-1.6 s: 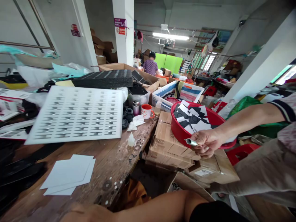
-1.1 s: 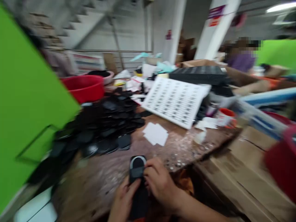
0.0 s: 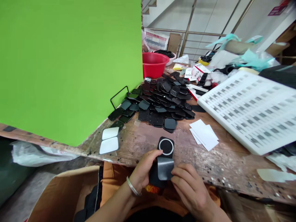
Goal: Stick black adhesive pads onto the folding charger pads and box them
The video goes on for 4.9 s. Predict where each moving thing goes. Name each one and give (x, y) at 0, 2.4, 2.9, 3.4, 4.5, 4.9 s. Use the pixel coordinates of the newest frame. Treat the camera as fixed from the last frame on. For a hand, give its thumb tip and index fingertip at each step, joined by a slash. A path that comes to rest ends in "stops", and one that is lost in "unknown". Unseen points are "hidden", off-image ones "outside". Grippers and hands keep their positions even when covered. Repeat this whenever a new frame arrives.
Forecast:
black folding charger with white ring: (163, 160) (168, 154) (149, 149) (145, 146) stops
adhesive pad sheet with white backing: (207, 137) (207, 137) (207, 137) (207, 123) (184, 152) (184, 147)
plain black adhesive pad: (165, 168) (166, 166) (144, 158) (141, 156) stops
left hand: (164, 151)/(164, 154) (174, 150)/(171, 149) (152, 147)/(150, 136) (143, 144)/(142, 135) (181, 144)/(184, 148) (175, 141)/(179, 144)

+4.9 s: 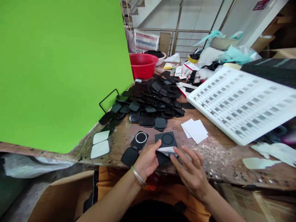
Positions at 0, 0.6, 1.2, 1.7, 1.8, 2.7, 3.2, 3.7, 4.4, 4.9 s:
black folding charger with white ring: (135, 149) (135, 149) (135, 147) (145, 163) (146, 164) (152, 168) (154, 167) (154, 167) (155, 156) (156, 158)
adhesive pad sheet with white backing: (166, 146) (180, 148) stops
black adhesive pad with embossed circle: (166, 158) (199, 151) (174, 147) (161, 154) (161, 155) (164, 159) (165, 157) (165, 158) (160, 153) (163, 150)
plain black adhesive pad: (129, 157) (129, 157) (128, 157) (137, 173) (138, 174) (143, 177) (144, 176) (145, 175) (147, 169) (149, 169)
left hand: (162, 140)/(167, 143) (173, 152)/(171, 152) (136, 153)/(135, 149) (150, 160)/(152, 159) (151, 160)/(153, 160) (156, 164)/(159, 160) (156, 163)/(160, 159) (156, 163)/(160, 159) (157, 155)/(159, 154) (158, 155)/(161, 154)
right hand: (182, 166)/(172, 158) (201, 158)/(207, 148) (175, 148)/(176, 149) (162, 152)/(160, 151) (162, 153)/(160, 152) (164, 157)/(160, 154) (164, 155)/(162, 153) (165, 154)/(163, 153) (172, 159)/(166, 148) (175, 149)/(176, 147)

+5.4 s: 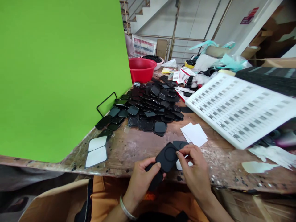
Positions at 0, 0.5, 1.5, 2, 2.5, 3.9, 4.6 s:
black folding charger with white ring: (161, 165) (164, 168) (120, 200) hidden hidden hidden hidden
black adhesive pad with embossed circle: (167, 157) (170, 159) (131, 192) hidden hidden hidden hidden
plain black adhesive pad: (155, 178) (157, 182) (104, 214) hidden hidden hidden hidden
black folding charger with exposed coil: (154, 126) (154, 126) (154, 126) (154, 126) (154, 126) (153, 126) (155, 136)
left hand: (163, 163)/(164, 161) (164, 164)/(165, 165) (121, 187)/(120, 200) unknown
right hand: (180, 153)/(180, 155) (181, 154)/(185, 150) (172, 156)/(170, 171) (178, 152)/(180, 158) (188, 156)/(192, 154) (155, 130)/(158, 124) (163, 136)/(164, 133)

